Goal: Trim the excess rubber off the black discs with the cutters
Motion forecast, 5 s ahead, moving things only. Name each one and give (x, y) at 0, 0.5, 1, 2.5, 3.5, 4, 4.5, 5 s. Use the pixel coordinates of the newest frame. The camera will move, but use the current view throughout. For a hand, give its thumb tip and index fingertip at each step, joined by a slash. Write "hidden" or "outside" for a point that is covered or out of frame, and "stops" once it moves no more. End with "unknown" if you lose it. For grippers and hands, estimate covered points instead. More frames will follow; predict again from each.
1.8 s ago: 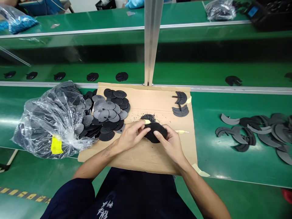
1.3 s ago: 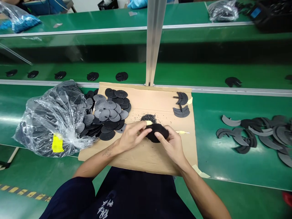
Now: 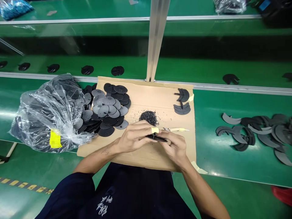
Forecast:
cutters with pale yellow handles: (176, 130) (176, 130) (176, 130) (172, 133) (167, 137) (169, 133) stops
black disc and curved piece assembly: (156, 137) (157, 139) (156, 137) (150, 130) (146, 134) (146, 132) (152, 130) (152, 133)
left hand: (159, 140)/(163, 132) (159, 141)/(163, 134) (159, 141)/(160, 135) (150, 130)/(154, 130) (151, 137)/(154, 131) (151, 135)/(155, 129) (148, 129)/(148, 126) (147, 131)/(153, 128)
right hand: (158, 135)/(153, 134) (158, 136)/(153, 135) (156, 137)/(155, 133) (171, 137)/(177, 122) (161, 139)/(162, 127) (164, 134)/(165, 128) (162, 132)/(160, 126) (167, 129)/(163, 125)

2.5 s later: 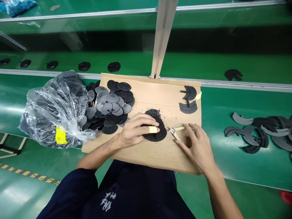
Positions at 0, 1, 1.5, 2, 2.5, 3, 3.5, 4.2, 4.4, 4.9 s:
cutters with pale yellow handles: (177, 133) (173, 138) (175, 134) (175, 132) (173, 134) (169, 134) (171, 134) (182, 145) (185, 143) (185, 143)
black disc and curved piece assembly: (155, 130) (151, 134) (151, 132) (158, 130) (157, 134) (156, 136) (159, 136) (145, 58) (144, 63) (142, 57)
curved black piece with stem: (188, 108) (188, 108) (188, 108) (188, 108) (188, 108) (188, 108) (188, 108) (188, 108) (188, 108) (195, 105)
left hand: (154, 130)/(159, 130) (156, 137)/(159, 131) (155, 135)/(160, 129) (152, 129)/(152, 125) (151, 130)/(158, 127) (153, 133)/(159, 129) (151, 133)/(157, 132) (137, 66)/(139, 65) (133, 67)/(135, 66) (127, 79)/(128, 79)
right hand: (175, 137)/(182, 122) (166, 140)/(167, 127) (169, 135)/(171, 128) (167, 132)/(165, 126) (172, 129)/(168, 125) (174, 127)/(167, 127) (173, 129)/(167, 126) (179, 144)/(180, 133) (191, 132)/(188, 125) (195, 103)/(193, 105)

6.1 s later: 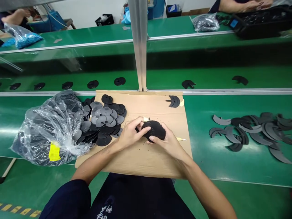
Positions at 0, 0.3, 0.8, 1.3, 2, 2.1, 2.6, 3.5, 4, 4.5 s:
cutters with pale yellow handles: (180, 139) (180, 139) (180, 139) (180, 139) (180, 139) (180, 139) (180, 139) (157, 137) (158, 138) (163, 134)
curved black piece with stem: (156, 131) (156, 133) (155, 133) (152, 138) (152, 140) (152, 140) (148, 136) (140, 135) (139, 137) (139, 131)
black rubber disc: (149, 128) (147, 128) (144, 129) (142, 135) (143, 138) (143, 138) (142, 133) (134, 133) (134, 135) (135, 130)
left hand: (150, 126)/(142, 128) (150, 127)/(143, 129) (151, 130)/(151, 124) (153, 140)/(157, 128) (153, 141)/(156, 135) (153, 142)/(155, 135) (149, 137)/(151, 131) (146, 139)/(146, 132) (145, 140)/(146, 135) (141, 133)/(143, 129)
right hand: (149, 135)/(150, 125) (149, 132)/(150, 127) (152, 130)/(153, 129) (156, 137)/(150, 135) (155, 138)/(148, 135) (155, 139)/(148, 136) (156, 144)/(156, 130) (153, 140)/(153, 129) (156, 139)/(155, 133) (157, 135)/(155, 127)

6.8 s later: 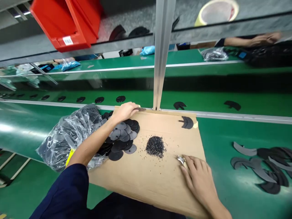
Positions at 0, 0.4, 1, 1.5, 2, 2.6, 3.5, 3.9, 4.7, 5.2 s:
cutters with pale yellow handles: (184, 163) (185, 168) (188, 172) stops
curved black piece with stem: (140, 109) (142, 101) (142, 104) stops
curved black piece with stem: (188, 122) (188, 122) (194, 124) (213, 145) (190, 149) (176, 156) (175, 162) (172, 157) (169, 160) (169, 162)
black rubber disc: (138, 109) (141, 101) (141, 104) stops
black rubber disc: hidden hidden hidden hidden (133, 124) (149, 131) (161, 154) (156, 152) (160, 159) (160, 162)
left hand: (137, 110)/(138, 109) (143, 103)/(142, 101) (153, 116)/(152, 119) (131, 118)/(131, 120) (133, 120)/(133, 121) (143, 129)/(147, 129) (158, 148)/(163, 151) (164, 155)/(164, 146) (166, 164)/(170, 154) (165, 166)/(170, 158)
right hand: (182, 164)/(181, 155) (181, 170)/(183, 157) (188, 133)/(182, 129) (219, 135)/(201, 135) (183, 143)/(183, 140) (170, 152)/(170, 147) (167, 156)/(161, 153) (166, 155)/(165, 157) (170, 161)/(163, 156) (170, 164)/(162, 157)

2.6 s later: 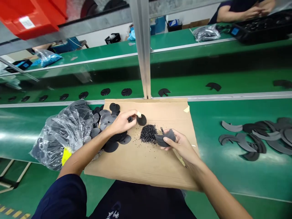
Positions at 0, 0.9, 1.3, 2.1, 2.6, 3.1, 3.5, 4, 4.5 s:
cutters with pale yellow handles: (180, 157) (180, 157) (180, 157) (180, 157) (180, 157) (180, 157) (180, 157) (180, 157) (176, 148)
curved black piece with stem: (165, 139) (161, 145) (159, 141) (157, 144) (156, 147) (149, 139) (154, 148) (154, 151) (147, 140)
black rubber disc: (141, 120) (154, 140) (149, 138) (152, 144) (152, 147) (146, 139) (151, 149) (152, 152) (145, 141)
left hand: (136, 118)/(140, 118) (150, 135)/(155, 137) (156, 140)/(156, 132) (158, 148)/(160, 138) (157, 150)/(160, 142) (152, 144)/(155, 136) (157, 149)/(160, 147) (148, 152)/(160, 151) (146, 140)/(151, 139)
right hand: (162, 136)/(163, 132) (158, 141)/(154, 138) (158, 140)/(157, 142) (162, 145)/(155, 141) (163, 148)/(154, 142) (168, 150)/(166, 139) (162, 150)/(158, 148) (163, 154)/(157, 152) (175, 152)/(177, 140)

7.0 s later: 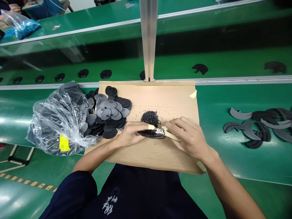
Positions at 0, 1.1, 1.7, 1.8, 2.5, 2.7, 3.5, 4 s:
cutters with pale yellow handles: (168, 133) (171, 129) (172, 131) (173, 132) (175, 130) stops
curved black piece with stem: (151, 134) (122, 72) (131, 73) (133, 73) (124, 69) stops
curved black piece with stem: (142, 75) (142, 75) (142, 75) (142, 75) (141, 86) (153, 137) (160, 131) (156, 134)
black rubber disc: (148, 133) (121, 72) (130, 73) (132, 73) (123, 69) stops
black rubber disc: hidden hidden hidden hidden hidden hidden (113, 91) (148, 131)
left hand: (152, 133)/(156, 129) (124, 74)/(123, 71) (133, 72)/(131, 71) (136, 73)/(136, 71) (138, 85)/(139, 84) (146, 132)/(148, 130) (107, 87)/(110, 87) (144, 128)/(150, 130)
right hand: (167, 129)/(162, 124) (170, 128)/(170, 120) (171, 130)/(172, 121) (171, 130)/(172, 121) (168, 130)/(168, 116) (152, 135)/(150, 124) (160, 132)/(159, 127) (154, 134)/(154, 131)

